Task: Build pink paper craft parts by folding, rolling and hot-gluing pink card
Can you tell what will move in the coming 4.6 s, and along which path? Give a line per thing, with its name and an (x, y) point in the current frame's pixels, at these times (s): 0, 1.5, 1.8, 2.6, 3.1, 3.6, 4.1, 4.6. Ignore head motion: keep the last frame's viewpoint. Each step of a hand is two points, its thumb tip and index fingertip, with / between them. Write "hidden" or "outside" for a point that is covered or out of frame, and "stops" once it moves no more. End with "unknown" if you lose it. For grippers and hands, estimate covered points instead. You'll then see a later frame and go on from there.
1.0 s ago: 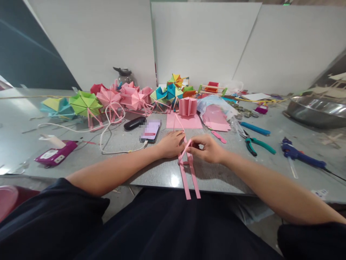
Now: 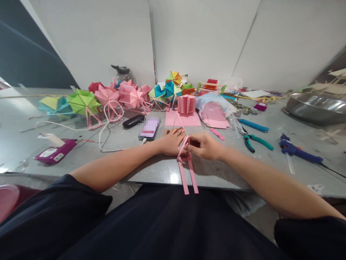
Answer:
pink paper strip stand: (185, 158) (167, 113) stops
left hand: (190, 154)/(187, 134) (170, 122)/(173, 121) (180, 142)/(177, 140) stops
right hand: (182, 148)/(193, 150) (172, 116)/(173, 115) (183, 124)/(182, 121) (191, 128)/(192, 128) (191, 127)/(190, 125) (193, 126)/(194, 123) (191, 127)/(191, 127) (192, 127)/(192, 123)

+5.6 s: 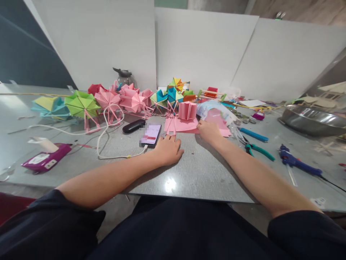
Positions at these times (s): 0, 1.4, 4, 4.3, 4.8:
large pink card sheet: (183, 125) (184, 125) (217, 73) (155, 40) (144, 57)
left hand: (183, 150)/(178, 144) (174, 142)/(173, 139) (182, 114)/(178, 118) (161, 89)/(154, 93) (151, 100)/(145, 99)
right hand: (201, 130)/(197, 131) (201, 128)/(198, 130) (218, 174)/(212, 155) (190, 211)/(171, 180) (210, 193)/(193, 162)

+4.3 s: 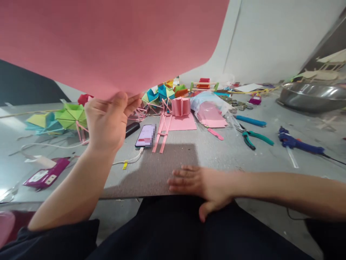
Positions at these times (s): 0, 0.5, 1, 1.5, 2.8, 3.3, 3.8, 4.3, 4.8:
large pink card sheet: (119, 40) (114, 60) (181, 107) (180, 135) (182, 140) stops
left hand: (135, 91)/(132, 96) (129, 104)/(126, 103) (152, 124)/(155, 123) (156, 133)/(161, 127) (153, 136)/(168, 127) (186, 175)/(188, 167) (193, 170)/(196, 169) (190, 180)/(199, 175) (191, 181)/(198, 176)
right hand: (191, 206)/(169, 178) (209, 186)/(191, 158) (204, 154)/(200, 145) unknown

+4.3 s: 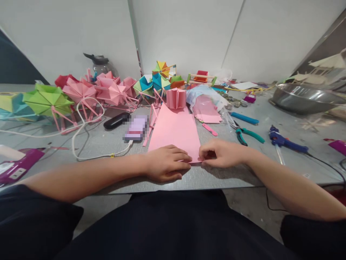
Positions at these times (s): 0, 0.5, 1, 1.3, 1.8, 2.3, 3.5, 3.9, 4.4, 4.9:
right hand: (204, 164)/(204, 165) (198, 169)/(200, 169) (202, 172)/(202, 170) (202, 172)/(204, 168) (203, 171)/(203, 167) (203, 171)/(203, 166) (201, 170)/(201, 164) (201, 170)/(201, 164) (200, 168)/(201, 164) (199, 166)/(200, 163)

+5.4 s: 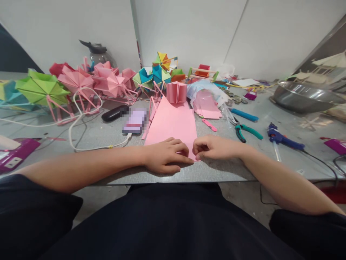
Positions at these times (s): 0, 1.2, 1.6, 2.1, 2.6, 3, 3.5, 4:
left hand: (180, 170)/(193, 165) (180, 170)/(194, 166) (180, 170)/(194, 166) (180, 170)/(193, 164) (182, 175)/(193, 164) (182, 178)/(193, 164) stops
right hand: (197, 160)/(199, 157) (195, 161)/(199, 156) (198, 165)/(198, 156) (196, 165)/(198, 157) (205, 166)/(199, 158) (202, 190)/(197, 159) stops

